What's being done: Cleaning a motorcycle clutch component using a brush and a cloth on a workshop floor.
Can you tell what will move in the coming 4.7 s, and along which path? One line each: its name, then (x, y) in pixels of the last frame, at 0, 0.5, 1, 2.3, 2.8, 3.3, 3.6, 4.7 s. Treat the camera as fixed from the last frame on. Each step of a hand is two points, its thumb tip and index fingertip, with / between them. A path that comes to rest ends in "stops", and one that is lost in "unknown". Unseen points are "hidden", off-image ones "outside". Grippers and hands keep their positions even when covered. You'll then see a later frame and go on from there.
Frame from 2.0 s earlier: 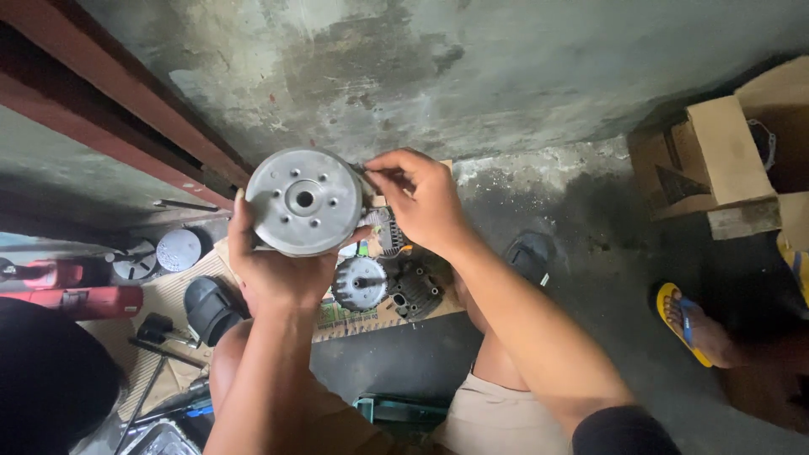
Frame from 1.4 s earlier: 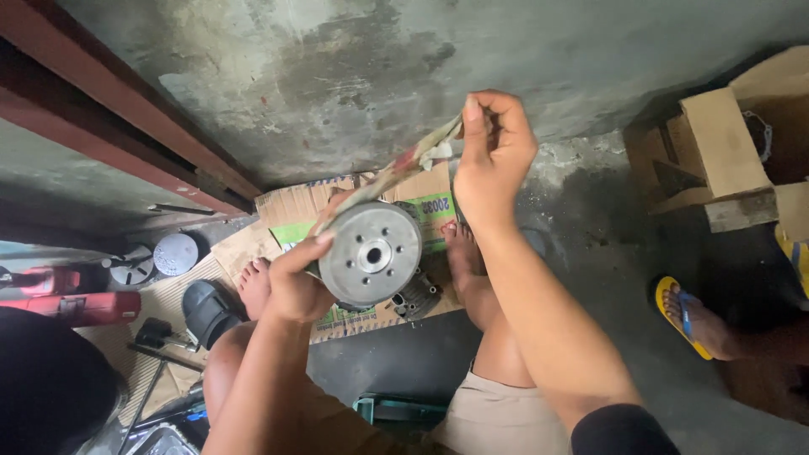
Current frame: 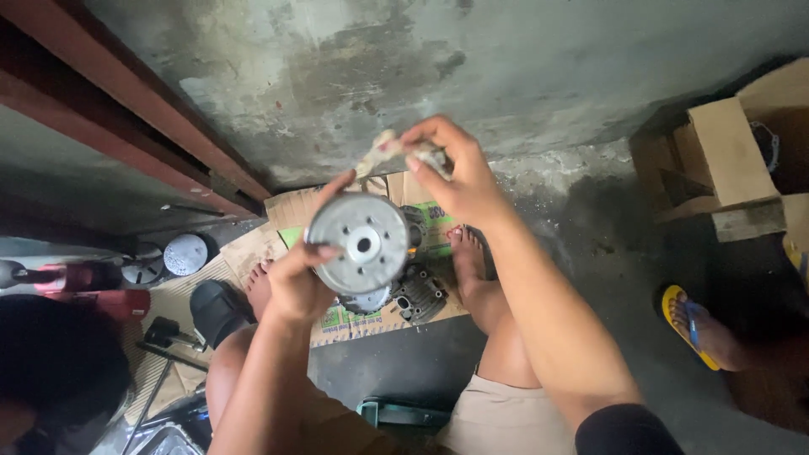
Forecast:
round metal clutch hub assembly: (359, 244) (332, 235) (282, 223) (347, 239) (338, 251) (321, 200) (306, 212) (326, 223)
stained beige cloth rag: (394, 150) (395, 190) (376, 163) (377, 150) (361, 198) (369, 180) (346, 193) (299, 209)
left hand: (326, 257)/(347, 175) (287, 253)/(341, 160) (233, 247)/(256, 161) (354, 268)/(344, 198) (349, 288)/(332, 217) (333, 259)/(290, 185) (283, 247)/(290, 191) (290, 200)/(325, 202)
right hand: (410, 162)/(405, 144) (404, 195)/(385, 185) (429, 160)/(417, 154) (387, 152)/(374, 168) (355, 255)/(391, 215) (381, 185)/(386, 200) (361, 200)/(364, 220) (354, 247)/(314, 243)

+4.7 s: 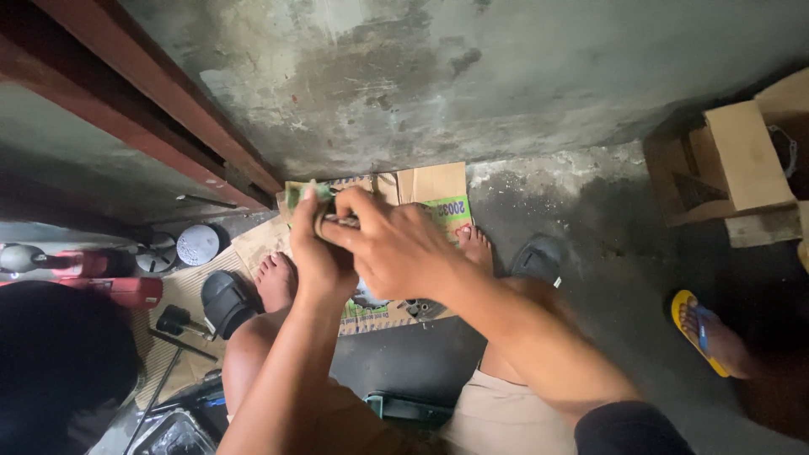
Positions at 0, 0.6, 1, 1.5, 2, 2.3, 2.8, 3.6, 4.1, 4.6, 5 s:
round metal clutch hub assembly: (336, 217) (357, 199) (382, 199) (384, 213) (403, 213) (390, 204) (407, 175) (378, 223) (369, 230) (362, 239) (363, 234)
stained beige cloth rag: (311, 202) (330, 220) (373, 227) (443, 225) (463, 192) (423, 200) (344, 216) (331, 192) (412, 211) (362, 214) (379, 199)
left hand: (301, 193)/(336, 197) (298, 190)/(333, 169) (336, 180)/(366, 165) (334, 180)/(371, 154) (343, 176)/(377, 162) (325, 180)/(359, 155) (304, 200)/(333, 200) (306, 200)/(335, 216) (307, 197)/(352, 192) (299, 209)/(345, 214) (305, 207)/(346, 197)
right hand: (364, 242)/(324, 237) (382, 232)/(370, 221) (408, 221)/(420, 218) (433, 233)/(443, 239) (450, 189)/(447, 205) (444, 166)/(428, 177) (476, 138)/(445, 155) (428, 178)/(417, 192) (401, 203)/(404, 205) (394, 217)/(401, 207) (375, 203)/(375, 195)

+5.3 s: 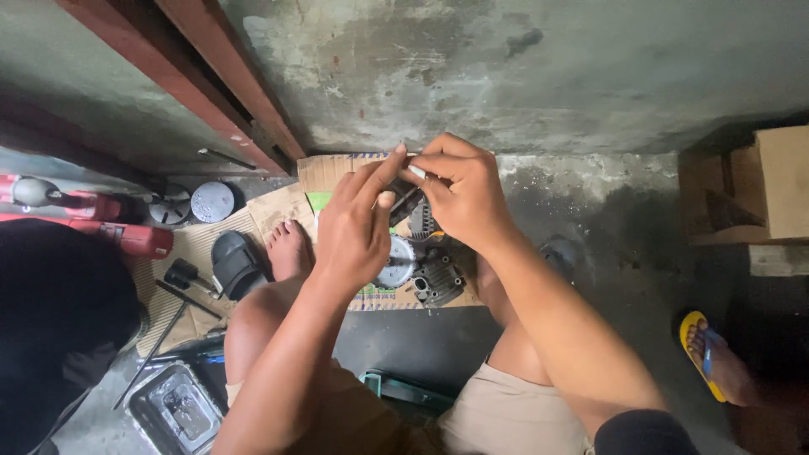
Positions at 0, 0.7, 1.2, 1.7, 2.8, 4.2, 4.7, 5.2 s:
round metal clutch hub assembly: (399, 200) (386, 205) (382, 207) hidden (478, 220) (381, 188) (362, 201) (308, 163)
stained beige cloth rag: (411, 164) (397, 184) (381, 178) hidden (333, 258) hidden hidden (354, 230)
left hand: (387, 189)/(402, 144) (358, 174)/(374, 138) (337, 174)/(381, 173) (332, 197)/(341, 187) (317, 187)/(347, 204) (372, 188)/(367, 164) (358, 191)/(347, 183) (267, 174)/(291, 144)
right hand: (412, 165)/(404, 167) (400, 177)/(387, 183) (390, 177)/(389, 189) (519, 191)/(521, 174) (471, 241)/(479, 203) (424, 174)/(403, 140) (401, 174)/(394, 171) (379, 250)/(367, 239)

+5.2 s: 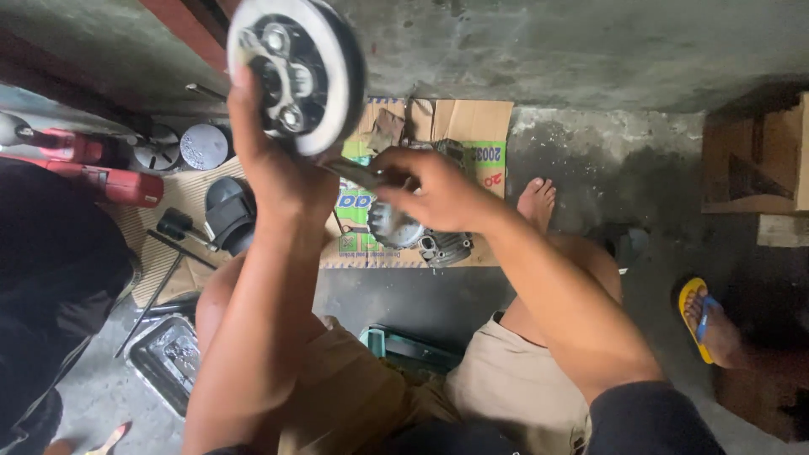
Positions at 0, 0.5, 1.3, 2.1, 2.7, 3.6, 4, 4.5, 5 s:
round metal clutch hub assembly: (296, 76) (303, 80) (333, 109) (367, 113) (373, 122) (350, 116) (366, 117) (378, 121) (370, 119)
stained beige cloth rag: (354, 172) (515, 82) (390, 71) (384, 87) (400, 100) (396, 137) (409, 105) (402, 90) (382, 99)
left hand: (239, 85)/(272, 50) (274, 80)/(285, 50) (281, 68)/(310, 63) (332, 76)/(339, 75) (339, 68)/(349, 76) (288, 50)/(315, 68) (313, 64)/(333, 76) (346, 55)/(362, 78) (321, 54)/(340, 84)
right hand: (383, 197)/(369, 184) (552, 61)/(524, 29) (403, 104)/(390, 101) (413, 82)/(399, 62) (403, 91)/(385, 55) (395, 145)/(379, 50) (405, 100)/(389, 62) (371, 101)/(375, 34) (394, 112)/(380, 95)

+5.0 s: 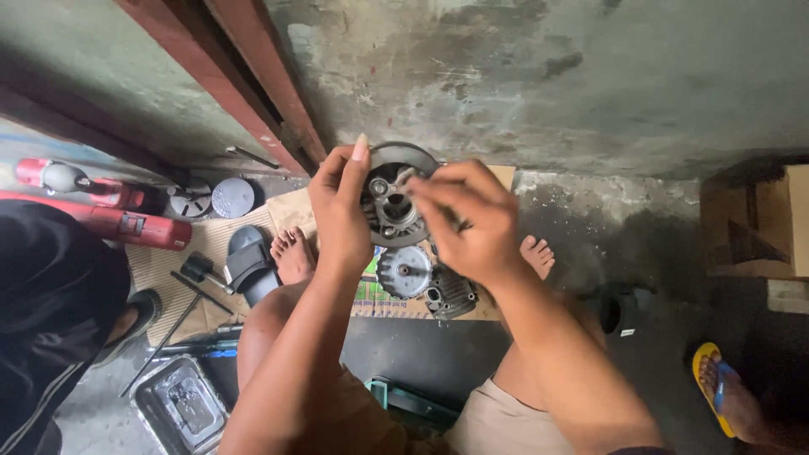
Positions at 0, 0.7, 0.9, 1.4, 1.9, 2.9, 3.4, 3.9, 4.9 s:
round metal clutch hub assembly: (397, 195) (390, 181) (393, 180) (391, 174) (389, 176) (401, 171) (424, 171) (449, 165) (428, 163)
stained beige cloth rag: (410, 182) (415, 176) (415, 174) (392, 186) (416, 186) (460, 185) (480, 166) (464, 180) hidden
left hand: (362, 145)/(374, 166) (337, 141)/(360, 147) (339, 143)/(363, 145) (341, 146)/(357, 151) (364, 147)/(369, 147) (371, 131)/(379, 140) (396, 140)/(402, 142) (419, 145)/(423, 144) (399, 133)/(401, 135)
right hand: (418, 192)/(408, 180) (418, 186)/(414, 175) (420, 186)/(413, 174) (396, 200)/(389, 195) (411, 200)/(401, 192) (486, 184)/(494, 194) (488, 187)/(472, 160) (465, 186)/(462, 181) (455, 197)/(450, 168)

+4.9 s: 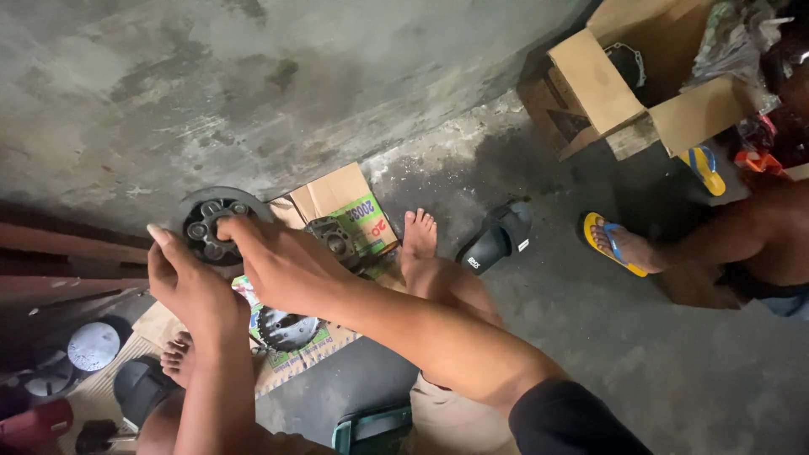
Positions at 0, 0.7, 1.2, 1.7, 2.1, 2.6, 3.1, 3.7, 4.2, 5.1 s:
round metal clutch hub assembly: (221, 231) (230, 235) (209, 227) (210, 231) (214, 233) (207, 231) (176, 215) (181, 223) (170, 227) (181, 232)
left hand: (160, 228)/(177, 224) (177, 228)/(192, 226) (143, 237)/(166, 219) (157, 237)/(174, 223) (172, 232)/(178, 217) (216, 223)/(182, 205) (163, 248)/(178, 228) (166, 247)/(176, 225) (163, 251)/(168, 227) (141, 260)/(157, 228)
right hand: (253, 252)/(227, 232) (269, 268)/(235, 220) (242, 217)/(237, 209) (216, 246)/(231, 238) (216, 252)/(258, 255) (202, 254)/(212, 243) (173, 272)/(194, 237) (169, 275)/(194, 226) (177, 292)/(181, 224) (182, 290)/(207, 235)

